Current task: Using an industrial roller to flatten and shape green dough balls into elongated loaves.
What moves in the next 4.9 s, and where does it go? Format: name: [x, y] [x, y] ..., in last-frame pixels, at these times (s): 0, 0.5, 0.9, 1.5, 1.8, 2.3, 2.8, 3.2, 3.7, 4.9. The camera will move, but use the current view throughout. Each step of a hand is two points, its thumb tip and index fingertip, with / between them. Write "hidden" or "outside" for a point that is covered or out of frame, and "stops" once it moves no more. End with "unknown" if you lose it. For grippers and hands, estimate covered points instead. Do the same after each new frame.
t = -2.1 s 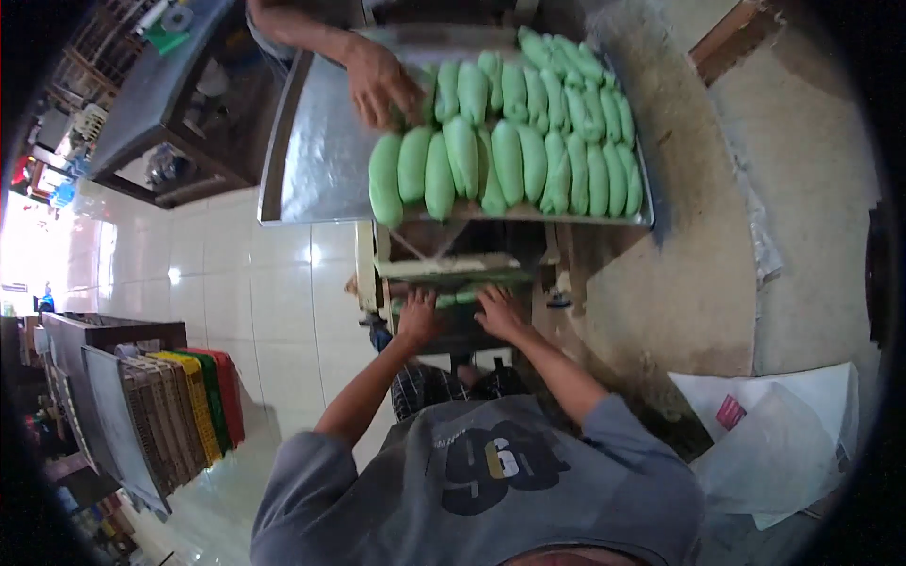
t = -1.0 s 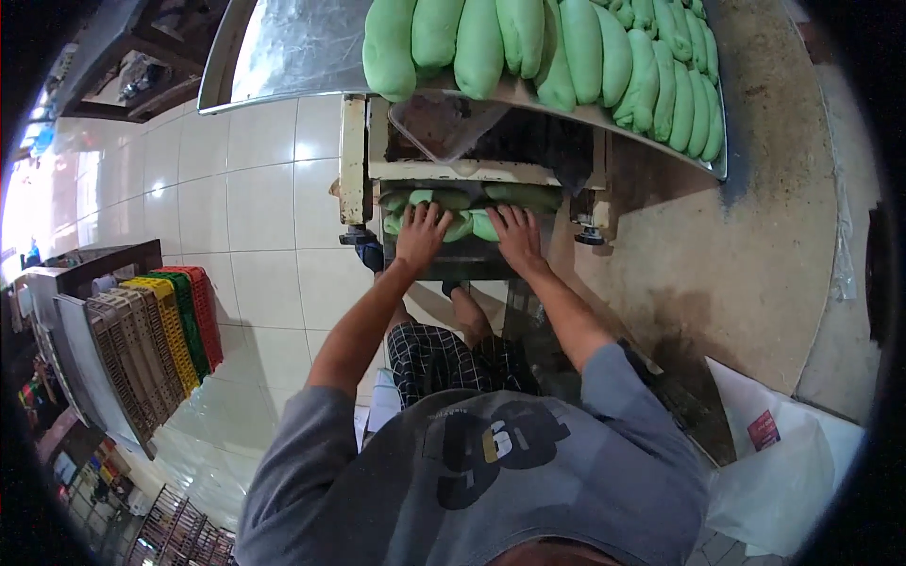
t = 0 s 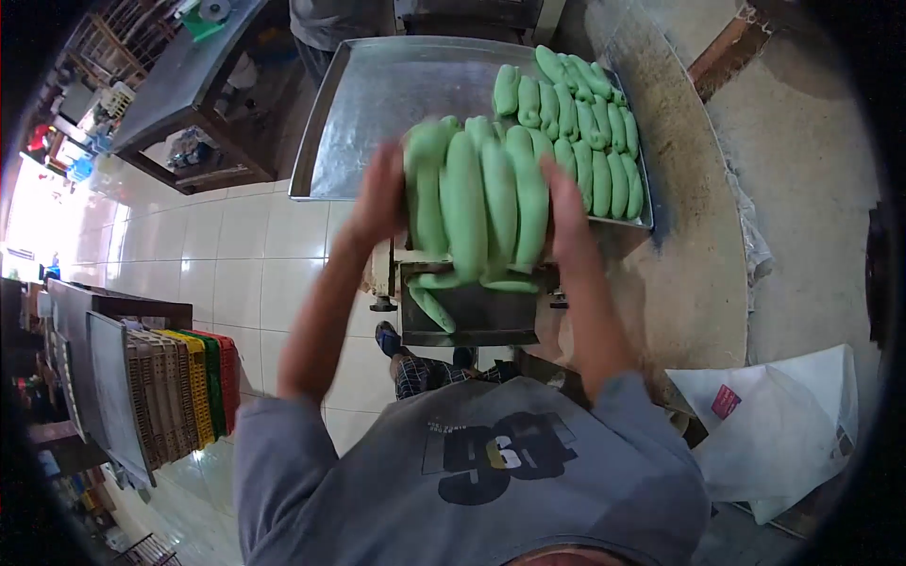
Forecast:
bunch of long green dough loaves: [476, 201] [461, 94] hidden hidden hidden hidden hidden hidden hidden hidden
bunch of long green dough loaves: [460, 293] [473, 294] [475, 306] [473, 331] [481, 203] [469, 64] hidden hidden hidden hidden
bunch of green dough rolls: hidden hidden hidden hidden [468, 295] [468, 295] [469, 302] [469, 302] [422, 357] [400, 385]
left hand: [410, 165]/[416, 138] [449, 302]/[451, 280] [438, 317]/[450, 296] [443, 336]/[425, 307] [450, 196]/[433, 167] [426, 231]/[428, 236] [452, 315]/[447, 281] [456, 314]/[441, 301] [391, 342]/[422, 338] [358, 390]/[381, 368]
right hand: [551, 153]/[519, 151] [497, 305]/[501, 288] [504, 318]/[508, 294] [521, 336]/[519, 323] [542, 194]/[521, 187] [513, 261]/[509, 268] [486, 316]/[497, 284] [479, 309]/[495, 284] [487, 322]/[485, 297] [438, 317]/[430, 282]

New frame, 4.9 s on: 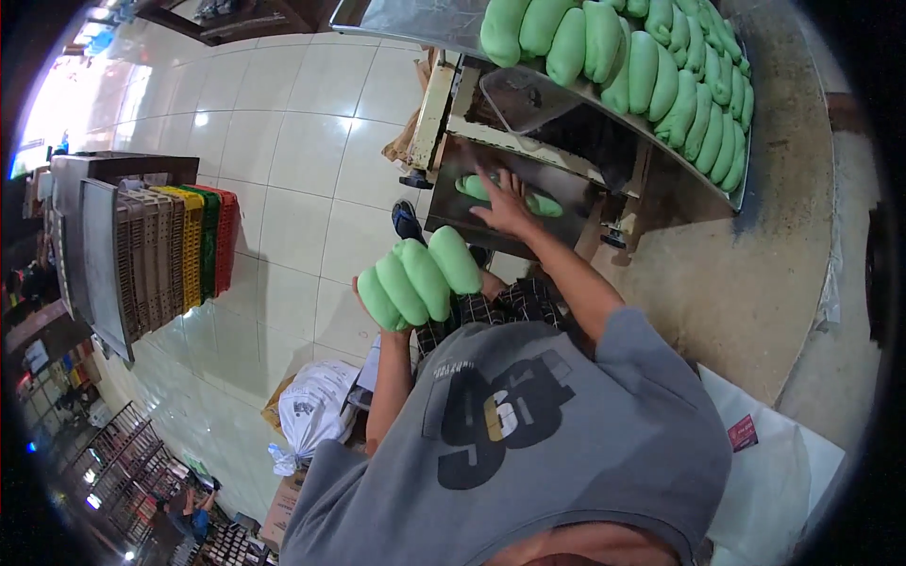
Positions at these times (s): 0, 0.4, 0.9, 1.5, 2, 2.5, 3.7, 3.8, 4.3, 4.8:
bunch of green dough rolls: [418, 279] [435, 256] outside hidden hidden hidden hidden hidden outside outside
bunch of green dough rolls: hidden hidden [525, 212] [526, 217] [518, 259] [459, 282] [447, 278] [446, 281] [474, 260] outside
right hand: [477, 208]/[479, 165] [487, 229]/[488, 206] outside [530, 230]/[536, 198] [520, 246]/[531, 222] [534, 232]/[540, 204] [509, 233]/[485, 241] [514, 239]/[511, 219] [544, 227]/[514, 221] outside

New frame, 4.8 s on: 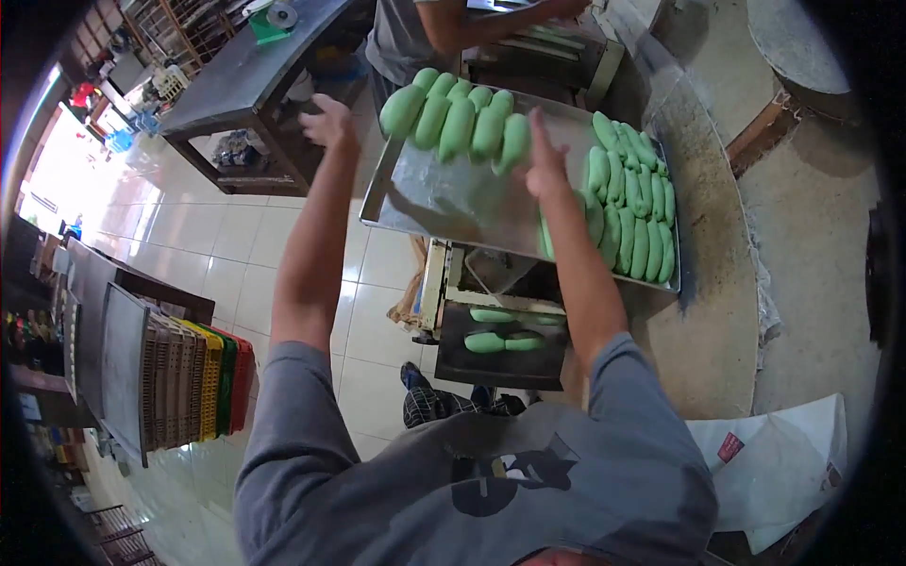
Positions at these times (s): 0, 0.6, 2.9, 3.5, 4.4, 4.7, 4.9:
bunch of green dough rolls: [503, 341] [502, 339] [457, 399] [459, 396] [451, 160] stops
left hand: [322, 94]/[315, 118] [504, 407]/[501, 408] [469, 397]/[451, 380] [426, 393]/[443, 379] [342, 262]/[359, 262] [471, 384]/[471, 387] [494, 390]/[492, 396]
right hand: [516, 145]/[515, 138] [515, 345]/[523, 332] [508, 368]/[491, 362] [527, 367]/[528, 359] [525, 300]/[533, 291] [524, 338]/[544, 325] [514, 342]/[534, 327]

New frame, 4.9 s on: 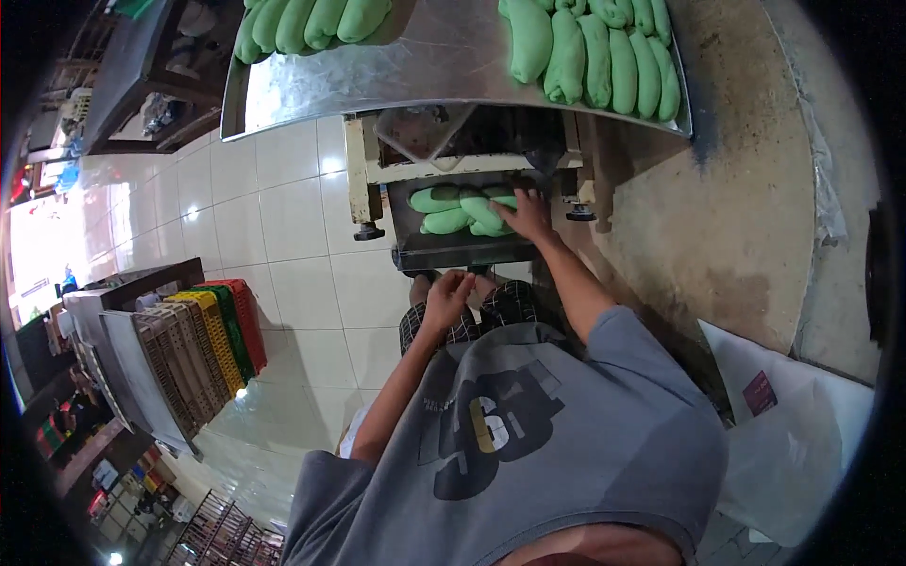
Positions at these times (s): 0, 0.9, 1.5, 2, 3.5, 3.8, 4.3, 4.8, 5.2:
bunch of green dough rolls: [470, 212] [419, 287] [399, 295] [402, 290] [298, 89] [306, 87] stops
bunch of green dough rolls: hidden hidden hidden hidden [458, 254] [467, 222] [461, 269] [407, 291] [412, 276]
left hand: [469, 277]/[470, 282] [389, 266]/[421, 260] [361, 282]/[396, 265] [353, 288]/[387, 261] [135, 150]/[152, 156] [283, 248]/[298, 245] [464, 253]/[468, 252] [387, 278]/[414, 268] [380, 269]/[403, 247]
right hand: [493, 206]/[516, 182] [470, 243]/[481, 215] [444, 190]/[467, 177] [449, 202]/[455, 175] [385, 57]/[414, 37] [488, 223]/[483, 201] [478, 263]/[484, 239] [456, 201]/[464, 175] [437, 256]/[430, 234]

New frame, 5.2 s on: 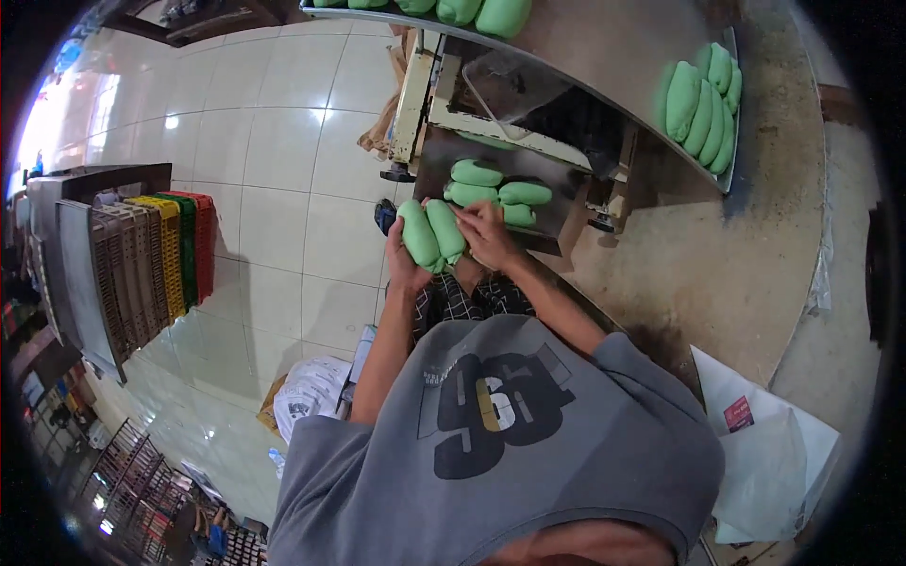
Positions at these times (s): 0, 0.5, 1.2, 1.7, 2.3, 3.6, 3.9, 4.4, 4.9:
bunch of green dough rolls: [432, 233] [430, 248] [446, 251] [448, 256] [732, 27] hidden [716, 13] stops
bunch of green dough rolls: hidden hidden hidden hidden [563, 215] [470, 251] [455, 260] [426, 260] [426, 270]
left hand: [397, 216]/[427, 200] [380, 238]/[417, 218] [388, 244]/[418, 229] [396, 246]/[423, 233] outside [435, 222]/[466, 219] [422, 233]/[465, 224] [375, 252]/[406, 241] [370, 269]/[403, 250]
right hand: [459, 220]/[456, 196] [460, 229]/[459, 215] [475, 232]/[483, 205] [533, 200]/[545, 181] [793, 83]/[796, 87] [498, 238]/[487, 223] [518, 189]/[533, 169] [472, 189]/[476, 154] [490, 239]/[475, 225]

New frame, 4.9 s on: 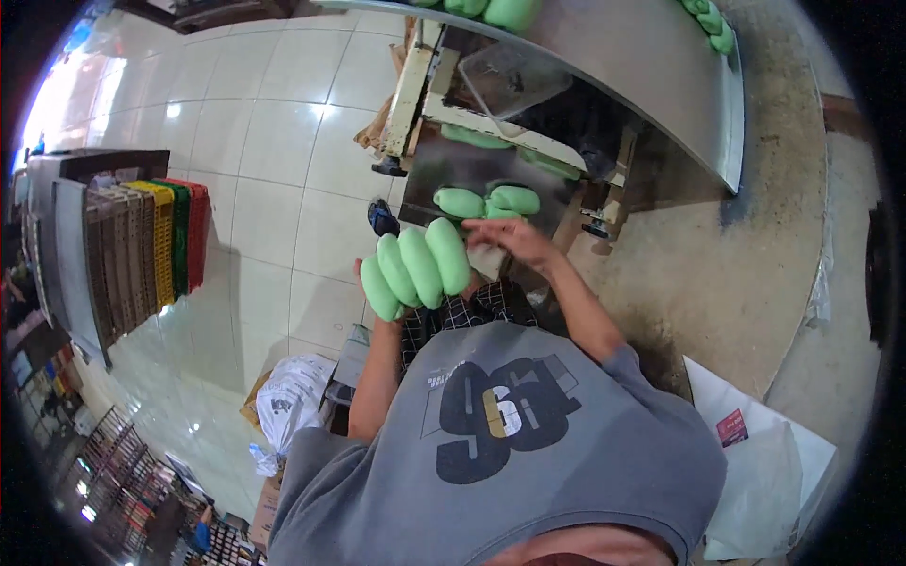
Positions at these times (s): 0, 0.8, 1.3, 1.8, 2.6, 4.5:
bunch of green dough rolls: [415, 267] [671, 70] [701, 33] stops
bunch of green dough rolls: hidden [549, 229] [501, 198] [490, 209] [442, 259] [760, 88]
left hand: [358, 263]/[393, 245] outside [480, 197]/[479, 165] [466, 214]/[459, 205] [395, 237]/[416, 238] outside
right hand: [482, 238]/[467, 225] [768, 123]/[779, 127] [507, 204]/[527, 182] [510, 209]/[528, 200] [470, 244]/[472, 225] [762, 110]/[742, 102]

